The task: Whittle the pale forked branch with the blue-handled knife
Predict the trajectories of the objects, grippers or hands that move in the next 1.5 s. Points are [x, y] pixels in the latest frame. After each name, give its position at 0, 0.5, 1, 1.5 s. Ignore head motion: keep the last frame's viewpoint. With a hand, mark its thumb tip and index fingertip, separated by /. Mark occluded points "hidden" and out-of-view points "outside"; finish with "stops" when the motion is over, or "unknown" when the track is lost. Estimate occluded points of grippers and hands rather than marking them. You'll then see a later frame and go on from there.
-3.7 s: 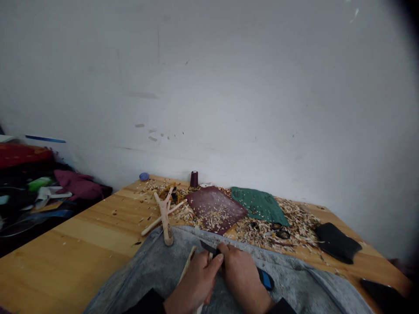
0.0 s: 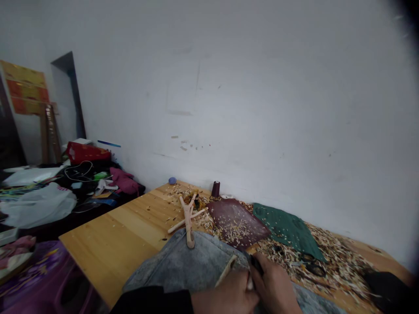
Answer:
pale forked branch: hidden [236, 279] [231, 239] [230, 242]
blue-handled knife: [257, 265] [273, 255] [271, 215] [263, 231]
right hand: [256, 265]/[252, 266] [268, 252]/[261, 246] [263, 212]/[257, 211] [262, 233]/[253, 224]

